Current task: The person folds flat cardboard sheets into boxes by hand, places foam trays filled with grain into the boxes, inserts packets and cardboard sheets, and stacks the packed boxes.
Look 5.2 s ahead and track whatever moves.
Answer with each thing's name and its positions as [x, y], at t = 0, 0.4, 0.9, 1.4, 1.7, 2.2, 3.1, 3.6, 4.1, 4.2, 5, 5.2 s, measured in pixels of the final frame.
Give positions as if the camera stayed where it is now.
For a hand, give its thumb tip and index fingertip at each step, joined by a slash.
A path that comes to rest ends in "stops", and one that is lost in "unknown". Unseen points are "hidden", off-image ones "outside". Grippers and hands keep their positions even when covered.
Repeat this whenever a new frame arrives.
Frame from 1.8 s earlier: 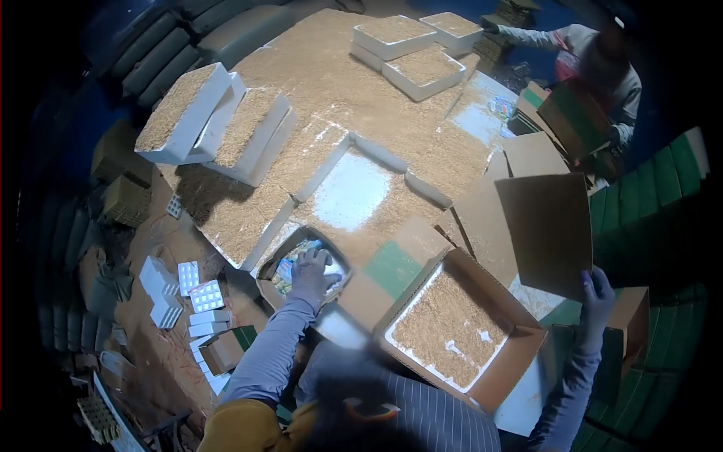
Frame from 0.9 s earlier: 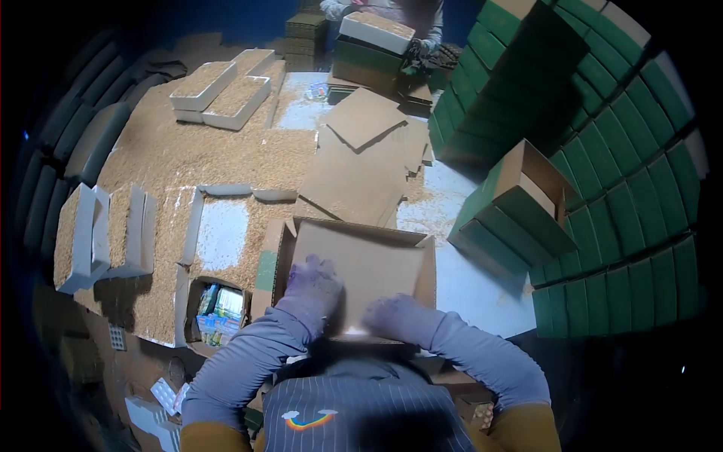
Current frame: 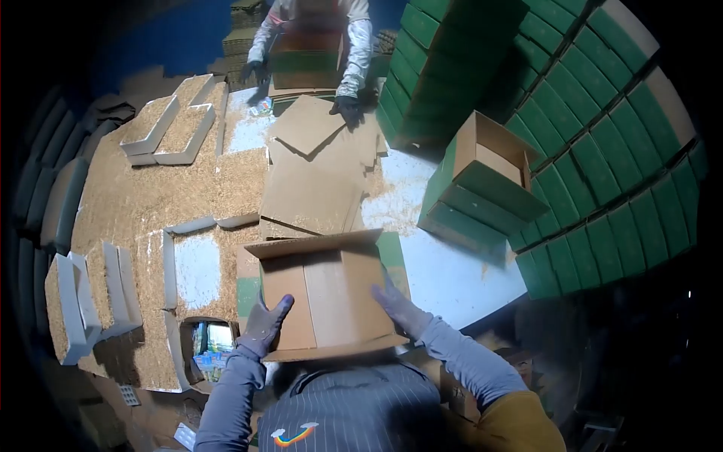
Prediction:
green and brown cardboard box: [328, 296] [446, 281] [557, 184] [501, 158] stops
green and brown cardboard box: [251, 288] [251, 288] [251, 288] [251, 288] [332, 294] [345, 295] [342, 305] [360, 295] [360, 284] [352, 288] [352, 280] [354, 282]
brown cardboard sheet: [328, 299] [460, 282] [570, 180] [516, 146] [516, 146] [516, 146] hidden hidden hidden hidden hidden hidden
left hand: [289, 298]/[270, 284] [373, 237]/[367, 220] [468, 169]/[461, 152] [428, 179]/[415, 159] [398, 301]/[382, 272] [299, 319]/[295, 297] [343, 321]/[375, 302] [320, 322]/[309, 279] [283, 258]/[280, 256] [273, 229]/[261, 229] [237, 206]/[234, 219] [231, 196]/[208, 228]
right hand: [369, 288]/[372, 271] [502, 297]/[496, 277] [595, 212]/[586, 203] [526, 230]/[522, 221] [424, 306]/[432, 287] [427, 265]/[420, 238] [356, 343]/[348, 335] [414, 279]/[411, 244] [408, 233]/[405, 230] stops

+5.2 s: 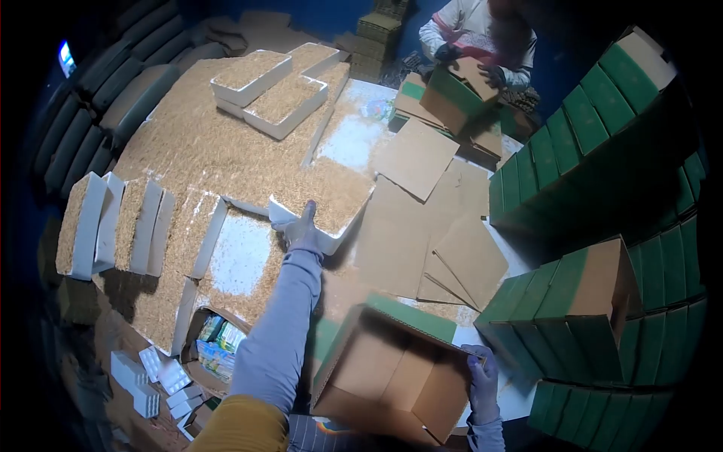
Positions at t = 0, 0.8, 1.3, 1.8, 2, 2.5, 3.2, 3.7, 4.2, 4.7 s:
green and brown cardboard box: [395, 373] [373, 379] stops
white foam tray of grain: [324, 203] [435, 328] [383, 396] [359, 380] [359, 380] [359, 380] [359, 380] [359, 380] hidden hidden
brown cardboard sheet: [469, 263] [469, 263] [469, 263] [469, 263] [459, 271] [489, 309] [493, 359] [440, 424] [373, 399] [377, 384]
small printed packet: hidden hidden hidden hidden [217, 332] [215, 328] [216, 325] [296, 389] hidden hidden
left hand: [309, 206]/[270, 226] [344, 334]/[330, 284] [332, 384]/[315, 332] [225, 361]/[217, 348] [234, 346]/[223, 337] [239, 344]/[230, 340] [240, 342]/[231, 330] [275, 395]/[267, 384] [328, 392]/[326, 379] [335, 380]/[312, 352]
right hand: [470, 359]/[468, 349] [462, 314]/[453, 303] [462, 314]/[448, 313] [458, 302]/[464, 281] [462, 299]/[465, 287] [515, 357]/[517, 342] [510, 406]/[515, 394] [473, 440]/[474, 436] [397, 430]/[392, 423] [411, 391]/[412, 370]

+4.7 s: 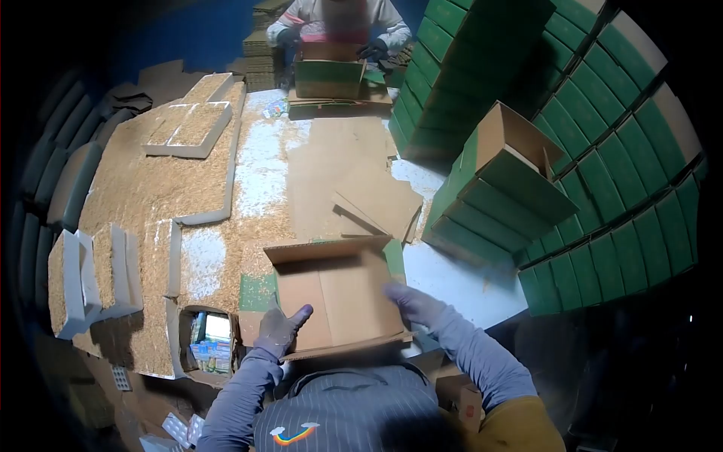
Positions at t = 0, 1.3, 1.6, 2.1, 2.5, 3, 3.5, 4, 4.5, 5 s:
green and brown cardboard box: [337, 297] [536, 146] [531, 150] stops
green and brown cardboard box: [255, 294] [255, 294] [255, 294] [328, 291] [323, 290] [336, 311] [337, 306] [331, 301] [321, 301] [332, 305]
white foam tray of grain: [64, 282] [64, 282] [64, 282] [64, 282] [64, 282] [64, 282] [64, 282] [64, 282] [68, 281] [352, 223]
left hand: [306, 308]/[283, 300] [471, 158]/[466, 145] [376, 256]/[363, 228] [311, 343]/[312, 316] [261, 273]/[261, 259] [307, 286]/[324, 260] [307, 344]/[315, 313] [111, 320]/[105, 316] [56, 303]/[66, 311] [270, 245]/[260, 230]
right hand: [378, 297]/[374, 284] [570, 181]/[556, 174] [496, 279]/[490, 282] [445, 268]/[446, 249] [396, 297]/[392, 284] [384, 319]/[358, 311] [386, 271]/[384, 240] [386, 242]/[380, 242] [386, 242]/[380, 246] [378, 222]/[374, 225]

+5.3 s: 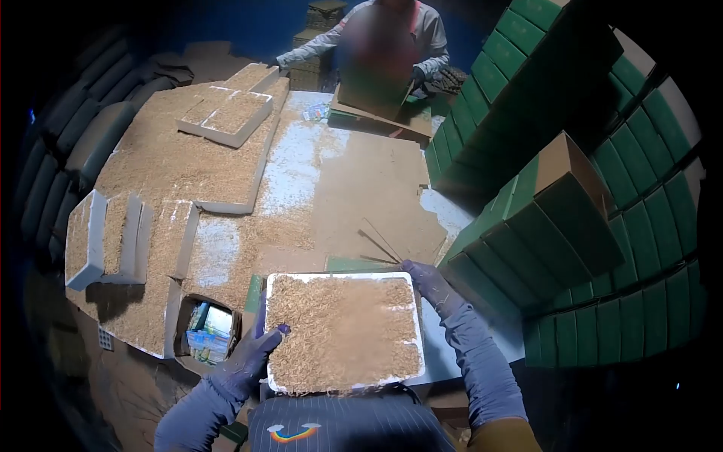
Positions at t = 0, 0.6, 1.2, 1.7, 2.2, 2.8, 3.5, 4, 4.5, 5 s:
green and brown cardboard box: [339, 328] [339, 328] [339, 328] [339, 328] [339, 328] [336, 326] [496, 340] [679, 245] [589, 178] [589, 178]
green and brown cardboard box: [288, 263] [288, 263] [288, 263] [288, 263] [288, 263] [288, 263] [288, 263] [288, 263] [288, 263] [322, 332]
brown cardboard sheet: [404, 232] [404, 232] [419, 220] [439, 254] [346, 333] [339, 328] [482, 348] [657, 236] hidden hidden
left hand: [291, 324]/[271, 287] [243, 323]/[235, 308] [224, 320]/[220, 318] [194, 302]/[199, 303] [288, 332]/[291, 319] [287, 324]/[284, 308] [401, 246]/[401, 226] [546, 204]/[545, 200] [460, 237]/[456, 209] [335, 365]/[333, 338]
right hand: [404, 264]/[395, 270] [418, 237]/[437, 212] [461, 244]/[464, 243] [477, 300]/[477, 290] [368, 370]/[361, 364] [393, 343]/[389, 328] [515, 390]/[504, 371] [664, 295]/[656, 280] [592, 291]/[586, 280] [442, 317]/[442, 305]

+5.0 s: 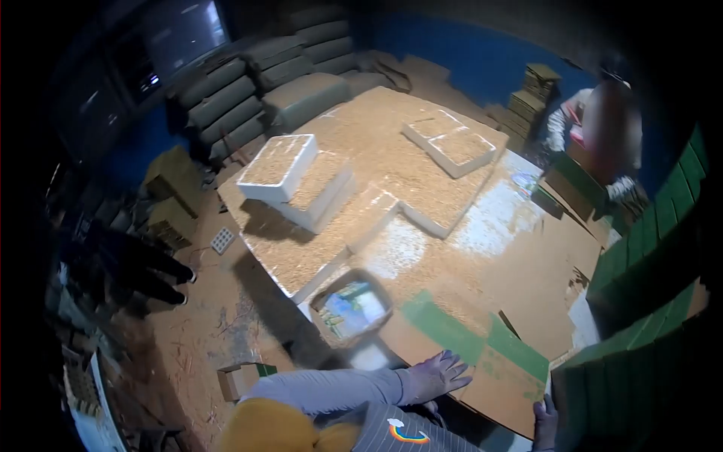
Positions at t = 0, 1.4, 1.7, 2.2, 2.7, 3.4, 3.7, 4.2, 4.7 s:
green and brown cardboard box: [474, 362] [493, 381] [497, 379] [480, 362] [469, 355] [476, 364] stops
white foam tray of grain: [278, 166] [278, 166] [278, 166] [278, 166] [278, 163] [531, 321] [469, 365] [461, 377] [461, 377]
brown cardboard sheet: hidden hidden hidden hidden hidden hidden [537, 325] [537, 325] [551, 287]
left hand: [448, 395]/[463, 373] [493, 343]/[527, 310] [491, 368]/[518, 333] [442, 311]/[440, 298] [251, 170]/[254, 183] [480, 295]/[482, 283] [464, 334]/[456, 305] [457, 347]/[465, 323] [375, 310]/[368, 303]
right hand: [537, 408]/[543, 399] [511, 445]/[521, 405] [527, 399]/[549, 376] [551, 353]/[545, 346] [534, 355]/[531, 350] [546, 343]/[541, 340] [543, 347]/[534, 347] [546, 328]/[566, 309] [580, 309]/[582, 309]

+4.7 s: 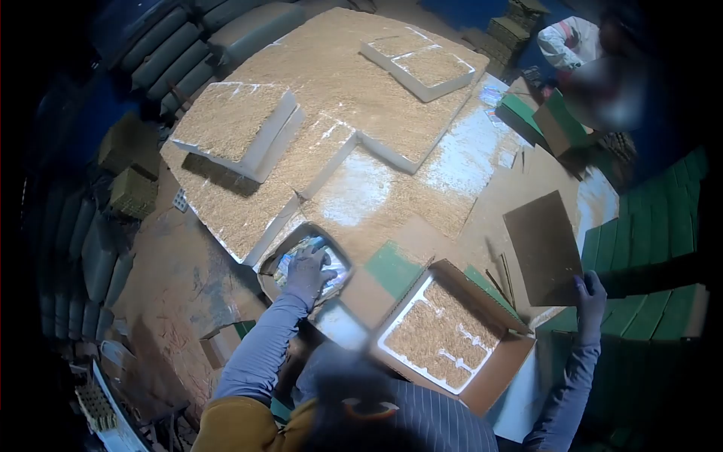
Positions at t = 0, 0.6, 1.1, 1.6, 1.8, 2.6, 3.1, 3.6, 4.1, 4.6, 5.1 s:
green and brown cardboard box: [450, 336] [450, 336] [450, 336] [445, 344] [516, 415] hidden hidden hidden hidden hidden hidden
green and brown cardboard box: [390, 269] [390, 269] [390, 269] [390, 269] [390, 269] [390, 269] [442, 323] [464, 330] [471, 319] [472, 372] [471, 360]
brown cardboard sheet: [544, 249] [468, 336] [462, 353] [435, 342] [509, 408] hidden hidden hidden hidden hidden hidden
left hand: [334, 271]/[325, 263] [419, 311]/[432, 297] [423, 311]/[441, 296] [416, 322]/[409, 295] [504, 350]/[518, 314] unknown
right hand: [576, 280]/[578, 279] [474, 400]/[471, 390] [514, 382]/[525, 364] [472, 372]/[494, 354] [517, 445]/[527, 424] unknown

